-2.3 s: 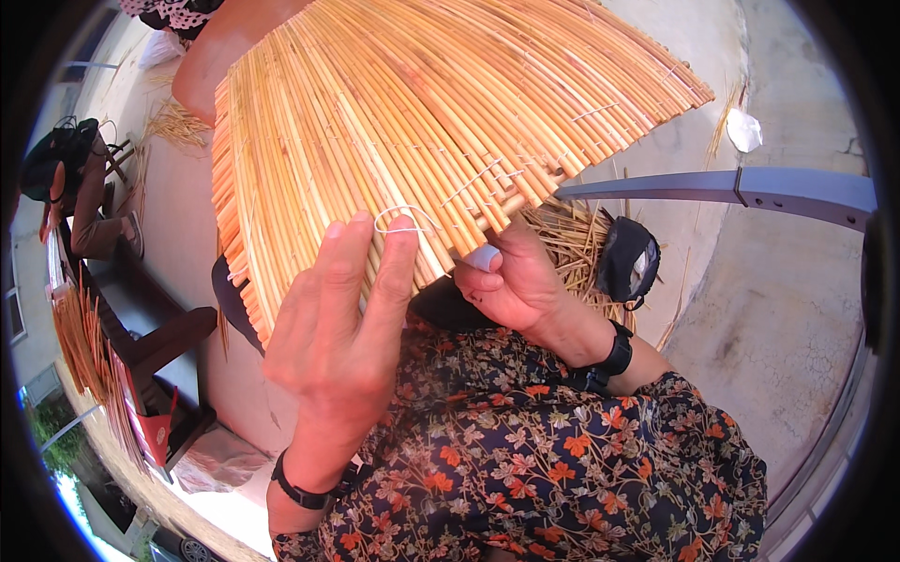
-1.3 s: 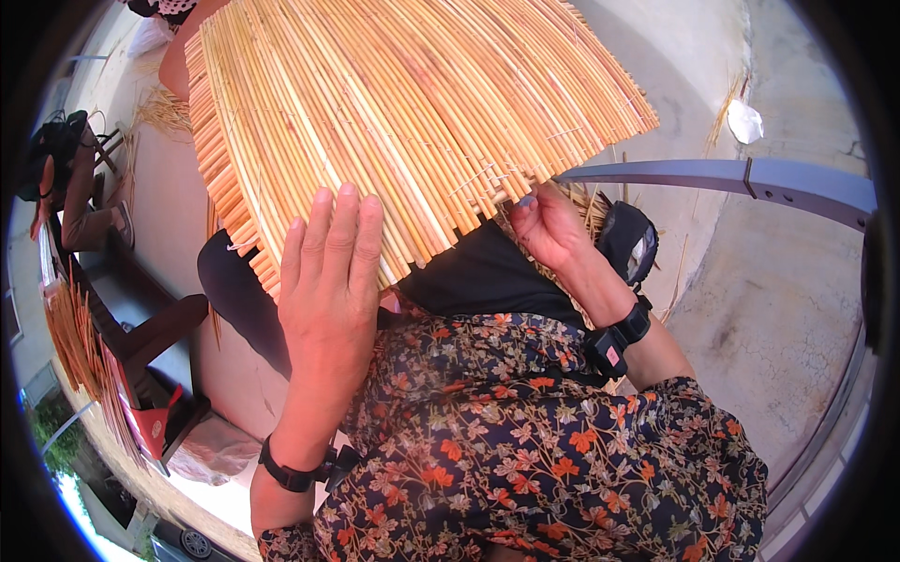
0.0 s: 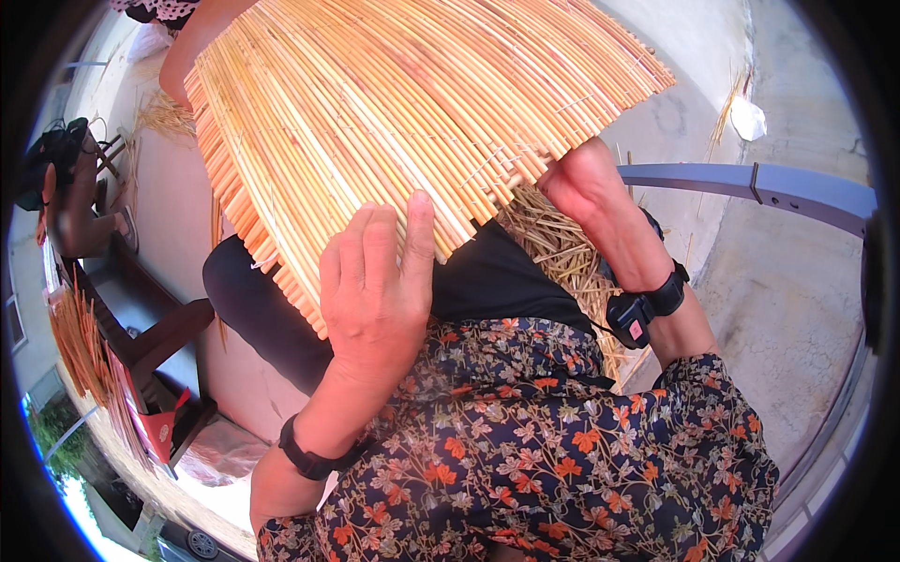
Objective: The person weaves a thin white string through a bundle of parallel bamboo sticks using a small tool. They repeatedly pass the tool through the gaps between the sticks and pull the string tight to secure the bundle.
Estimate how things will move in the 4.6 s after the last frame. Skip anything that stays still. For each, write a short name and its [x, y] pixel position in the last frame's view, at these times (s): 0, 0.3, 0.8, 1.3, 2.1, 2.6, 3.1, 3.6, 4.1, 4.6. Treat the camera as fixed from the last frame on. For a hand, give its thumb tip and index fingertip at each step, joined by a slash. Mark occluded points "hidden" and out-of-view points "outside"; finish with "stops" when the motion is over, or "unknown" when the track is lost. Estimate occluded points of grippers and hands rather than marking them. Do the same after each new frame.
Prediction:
bamboo stick mat: [394, 119] [389, 118] [390, 42] hidden hidden hidden hidden hidden outside [432, 179]
left hand: [407, 249]/[417, 197] [408, 247]/[416, 195] [301, 273]/[320, 187] unknown

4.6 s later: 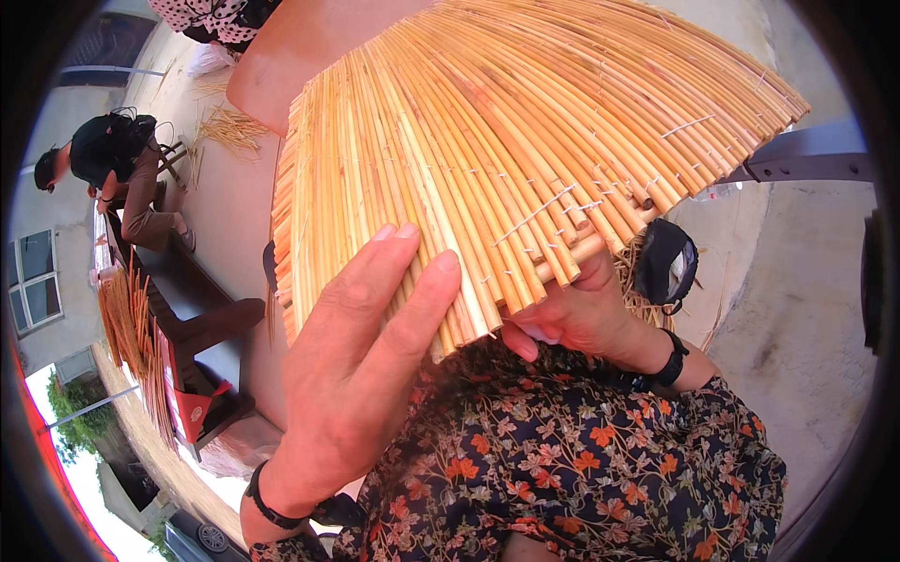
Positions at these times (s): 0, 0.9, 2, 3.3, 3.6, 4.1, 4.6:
bamboo stick mat: [471, 140] [489, 169] [486, 170] [484, 172] [479, 165] [478, 158] [481, 146]
left hand: [411, 328]/[443, 262] [425, 323]/[462, 274] [426, 319]/[465, 276] [430, 318]/[464, 272] [419, 312]/[458, 267] [437, 314]/[462, 261] [453, 307]/[476, 254]
right hand: [505, 298]/[502, 297] [496, 319]/[506, 304] [502, 309]/[522, 334] [507, 310]/[506, 319] [516, 301]/[515, 316] [513, 298]/[499, 312] [520, 278]/[491, 280]

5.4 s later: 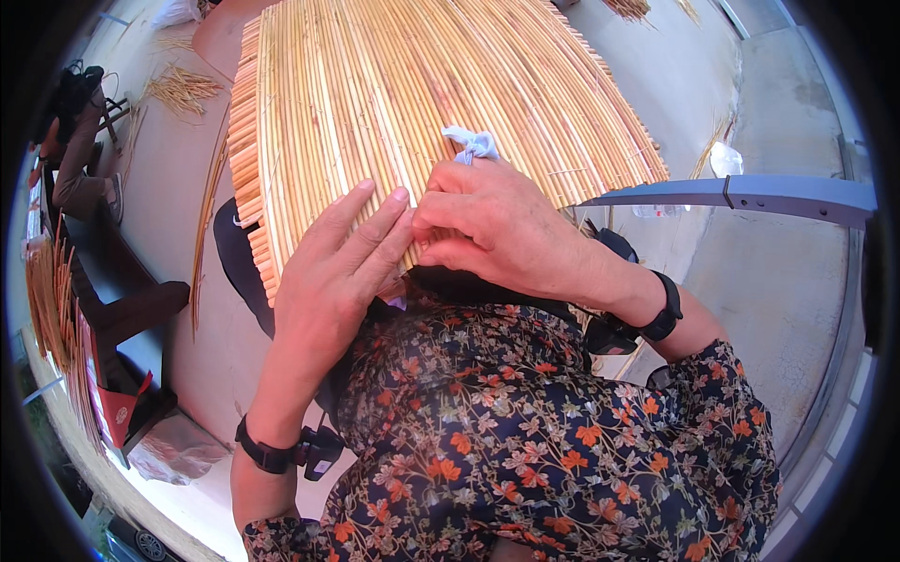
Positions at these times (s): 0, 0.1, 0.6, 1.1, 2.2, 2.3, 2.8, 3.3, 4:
bamboo stick mat: [415, 98] [416, 99] [412, 100] [403, 108] [399, 133] stops
thin white string: hidden hidden [422, 249] [449, 184] [420, 247] stops
left hand: [381, 266]/[406, 211] [392, 266]/[416, 215] [402, 258]/[428, 217] [390, 260]/[423, 213] [370, 258]/[399, 208] stops
right hand: [433, 251]/[435, 226] [443, 254]/[444, 233] [419, 176]/[434, 190] [481, 81]/[474, 102] [454, 252]/[469, 244] [461, 255]/[474, 245] [463, 253]/[478, 245] [462, 255]/[477, 246] [468, 245]/[464, 235]

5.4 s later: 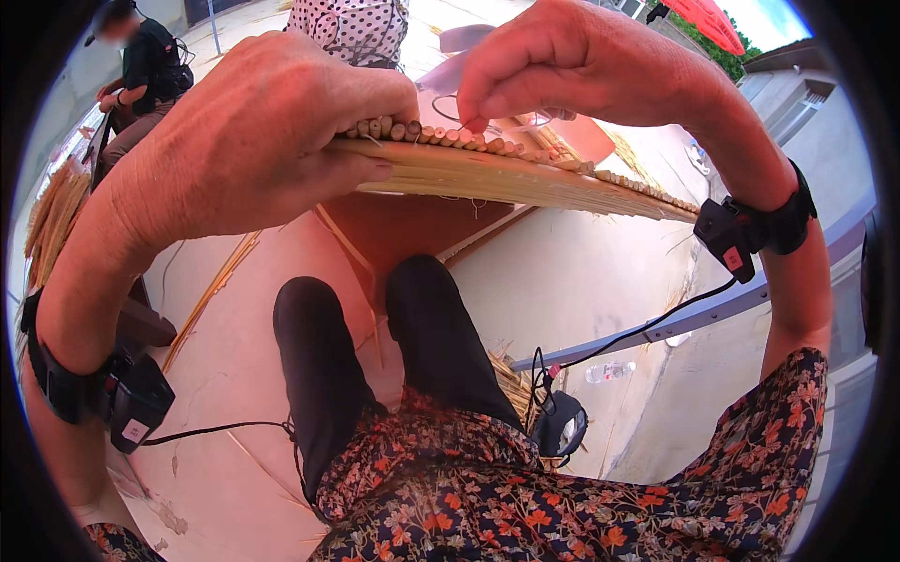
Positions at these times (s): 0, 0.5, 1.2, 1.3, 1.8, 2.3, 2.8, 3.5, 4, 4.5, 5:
bamboo stick mat: [492, 171] [474, 177] [473, 183] [472, 186] [470, 181] [428, 155] [480, 229] [484, 236] [485, 240] [485, 244] [513, 185]
thin metal needle: [461, 126] hidden hidden hidden hidden [406, 169] hidden hidden hidden hidden [550, 228]
thin white string: [437, 107] [435, 104] [431, 100] [431, 100] [439, 100] [466, 106] [464, 289] [450, 311] [458, 312] [457, 344] [481, 238]
left hand: [364, 158]/[388, 118] [367, 163]/[400, 121] [367, 142]/[384, 105] [368, 148]/[384, 113] [369, 137]/[392, 103] [374, 149]/[392, 124] [428, 310]/[452, 277] [420, 320]/[443, 288] [423, 324]/[445, 293] [421, 323]/[447, 292] [413, 218]/[452, 185]
right hand: [486, 121]/[471, 128] [476, 114]/[472, 119] [447, 152]/[432, 85] [441, 149]/[426, 84] [454, 142]/[427, 70] [461, 157]/[436, 81] [462, 317]/[455, 300] [449, 334]/[442, 324] [492, 320]/[480, 303] [508, 321]/[483, 313] [545, 239]/[534, 239]

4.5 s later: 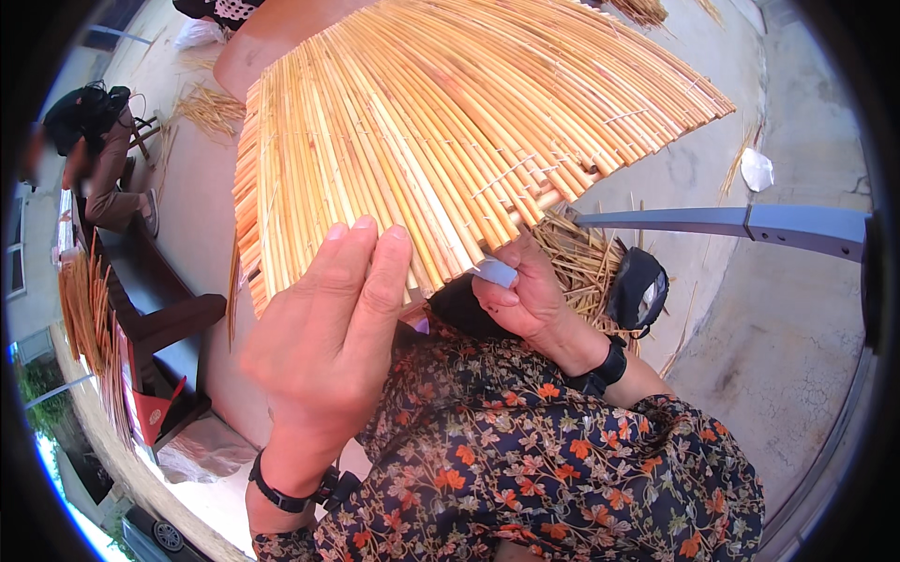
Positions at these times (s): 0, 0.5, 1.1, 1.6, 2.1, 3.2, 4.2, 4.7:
bamboo stick mat: [436, 124] [429, 16] outside outside outside outside outside hidden
thin metal needle: hidden [543, 68] outside outside hidden hidden hidden hidden
thin white string: [457, 260] [401, 134] outside outside outside outside stops
left hand: [368, 284]/[388, 231] [260, 177]/[281, 92] [156, 29]/outside outside unknown
right hand: [526, 210]/[487, 205] [536, 92]/[517, 96] outside outside outside unknown

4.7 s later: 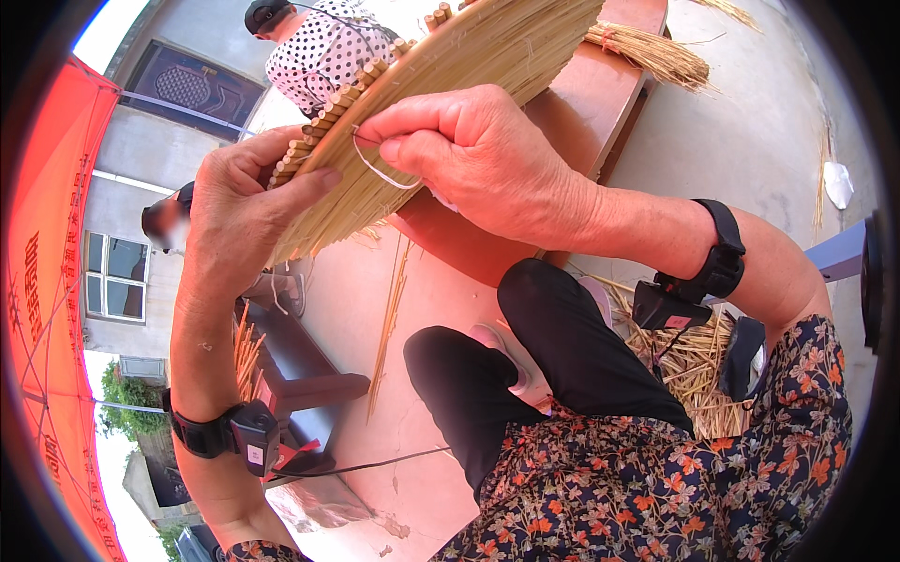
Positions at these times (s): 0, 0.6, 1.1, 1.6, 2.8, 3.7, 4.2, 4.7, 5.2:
bamboo stick mat: [432, 77] [497, 146] [542, 263] [541, 269] [338, 384] [537, 332] [534, 342] [526, 345] [524, 349]
thin white string: [380, 173] [463, 272] hidden hidden [379, 482] [591, 463] [591, 471] [580, 474] [590, 466]
left hand: [332, 173]/[336, 148] [403, 265]/[403, 216] [495, 371]/[513, 330] [495, 376]/[509, 329] [414, 471]/[369, 457] [537, 439]/[510, 410] [537, 447]/[505, 421] [522, 449]/[496, 423] [522, 449]/[497, 425]
right hand: [386, 145]/[366, 140] [465, 237]/[440, 234] [563, 353]/[557, 359] [562, 370]/[552, 360] [427, 476]/[398, 476] [580, 439]/[577, 436] [576, 440]/[573, 436] [569, 446]/[560, 440] [560, 446]/[559, 442]

